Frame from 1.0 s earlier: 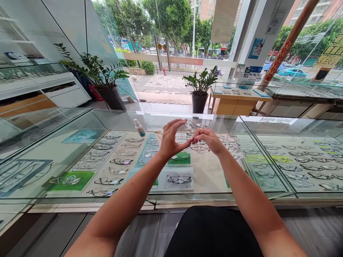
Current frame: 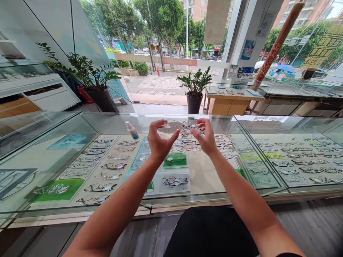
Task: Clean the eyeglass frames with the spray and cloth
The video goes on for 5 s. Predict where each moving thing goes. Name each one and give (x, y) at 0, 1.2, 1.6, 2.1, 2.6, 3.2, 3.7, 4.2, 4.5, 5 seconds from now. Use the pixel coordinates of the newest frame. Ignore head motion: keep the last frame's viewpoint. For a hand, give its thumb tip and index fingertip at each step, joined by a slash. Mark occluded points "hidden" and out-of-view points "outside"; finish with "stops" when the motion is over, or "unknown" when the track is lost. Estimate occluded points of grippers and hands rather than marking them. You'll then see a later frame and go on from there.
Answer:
thin rose-gold eyeglasses: (181, 128) (180, 128) (180, 129) (180, 128) (182, 127) (203, 117) (208, 115) (165, 61) (182, 72) (198, 80)
left hand: (179, 130)/(164, 121) (178, 129)/(161, 121) (179, 130)/(162, 122) (181, 133)/(162, 122) (179, 131)/(165, 121) (198, 119)/(185, 110) (207, 120)/(191, 106) (157, 83)/(108, 48) (174, 91)/(136, 58) (188, 98)/(159, 69)
right hand: (192, 129)/(197, 123) (183, 134)/(192, 128) (184, 133)/(193, 127) (186, 133)/(194, 123) (188, 132)/(196, 121) (210, 120)/(214, 115) (218, 121)/(224, 115) (182, 82)/(201, 53) (194, 96)/(215, 62) (213, 100)/(228, 71)

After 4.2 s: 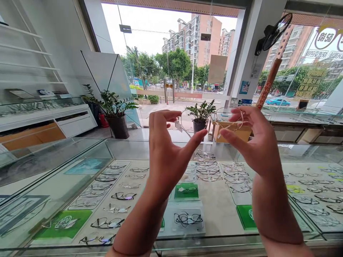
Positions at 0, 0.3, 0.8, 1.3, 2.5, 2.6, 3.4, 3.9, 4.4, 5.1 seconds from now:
thin rose-gold eyeglasses: (210, 119) (220, 124) (228, 127) (230, 130) (224, 128) (224, 128) (226, 128) (225, 127) (222, 123) (226, 123)
left hand: (203, 131)/(181, 115) (213, 135)/(193, 118) (220, 138)/(203, 121) (219, 136)/(205, 122) (227, 141)/(205, 121) (226, 141)/(204, 121) (225, 139)/(205, 122) (227, 140)/(204, 121) (221, 135)/(201, 117) (222, 133)/(201, 117)
right hand: (220, 130)/(230, 113) (228, 139)/(240, 118) (240, 141)/(247, 121) (241, 141)/(249, 125) (236, 139)/(239, 120) (236, 139)/(239, 120) (238, 139)/(244, 121) (237, 139)/(239, 119) (234, 137)/(240, 116) (238, 136)/(245, 114)

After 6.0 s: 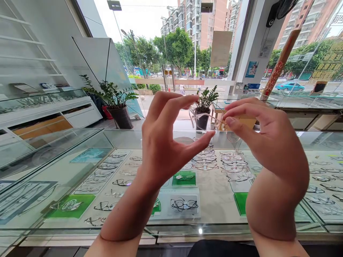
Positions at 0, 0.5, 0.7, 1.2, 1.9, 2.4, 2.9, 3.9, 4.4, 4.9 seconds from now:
thin rose-gold eyeglasses: (214, 119) (217, 128) (218, 116) (211, 109) (214, 124) (241, 162) (248, 177) (244, 174) (244, 178) (244, 178)
left hand: (213, 131)/(205, 102) (217, 134)/(206, 96) (205, 119)/(197, 99) (220, 123)/(216, 126) (211, 128)/(210, 134) (227, 161)/(225, 165) (245, 181)/(240, 183) (242, 174)/(237, 176) (245, 180)/(243, 172) (247, 179)/(243, 169)
right hand: (226, 119)/(222, 121) (220, 126)/(219, 129) (221, 117)/(220, 120) (214, 118)/(212, 121) (241, 116)/(256, 129) (256, 134)/(262, 144) (256, 135)/(261, 145) (253, 135)/(259, 145) stops

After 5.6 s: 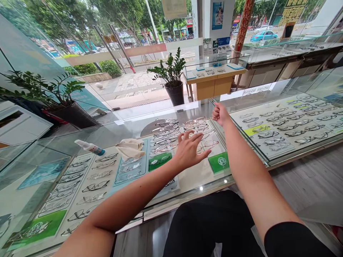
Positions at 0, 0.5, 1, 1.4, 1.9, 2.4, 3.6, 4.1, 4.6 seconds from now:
dark-framed eyeglasses: (166, 122) (166, 122) (166, 122) (158, 126) (159, 133) (163, 129) (160, 125) (158, 128) (161, 128)
left hand: (211, 151)/(207, 138) (147, 132)/(164, 128) (129, 136)/(149, 130) (133, 137)/(150, 130) (145, 138)/(149, 140) (142, 136)/(148, 140) (132, 134)/(141, 136) (142, 139)/(149, 139) (142, 139)/(153, 138)
right hand: (213, 102)/(221, 110) (213, 103)/(221, 111) (211, 100)/(220, 108) (145, 132)/(154, 134) (149, 137)/(155, 140) (158, 126)/(161, 128) (160, 130)/(162, 131) (145, 140)/(146, 141) (145, 138)/(146, 138)

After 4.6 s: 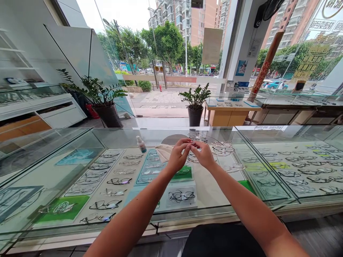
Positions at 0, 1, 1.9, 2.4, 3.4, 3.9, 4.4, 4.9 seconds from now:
small spray bottle: (141, 144) (141, 138) (145, 139) (161, 140) (184, 149) (185, 148) (176, 147) (177, 149)
left hand: (191, 145)/(195, 147) (154, 139)/(146, 131) (148, 139)/(145, 132) (163, 133)/(164, 135) (191, 148)/(187, 142) (192, 151)/(189, 149) (169, 131)/(178, 148) (176, 134)/(178, 150)
right hand: (190, 145)/(188, 146) (195, 143)/(190, 146) (195, 143)/(190, 146) (194, 143)/(190, 147) (195, 143)/(192, 147) (195, 142)/(192, 147) (194, 143)/(191, 148) (191, 146)/(187, 153)

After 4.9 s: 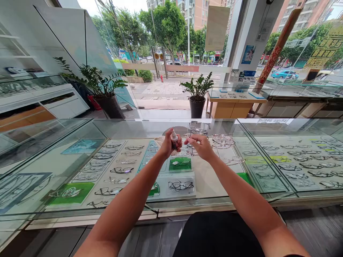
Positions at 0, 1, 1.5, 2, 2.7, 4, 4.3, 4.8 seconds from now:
small spray bottle: (175, 141) (178, 142) (179, 145) (180, 147) (179, 146) (141, 134) stops
beige cleaning cloth: (160, 142) (160, 142) (160, 142) (160, 142) (160, 142) (160, 142) (160, 142) (170, 145)
left hand: (174, 126)/(176, 142) (180, 131)/(179, 146) (181, 133)/(180, 147) (185, 137)/(181, 151) (183, 135)/(181, 149) (147, 133)/(137, 131) (176, 137)/(171, 128) (173, 142)/(168, 143)
right hand: (188, 139)/(185, 145) (189, 138)/(186, 146) (190, 137)/(187, 145) (195, 133)/(190, 139) stops

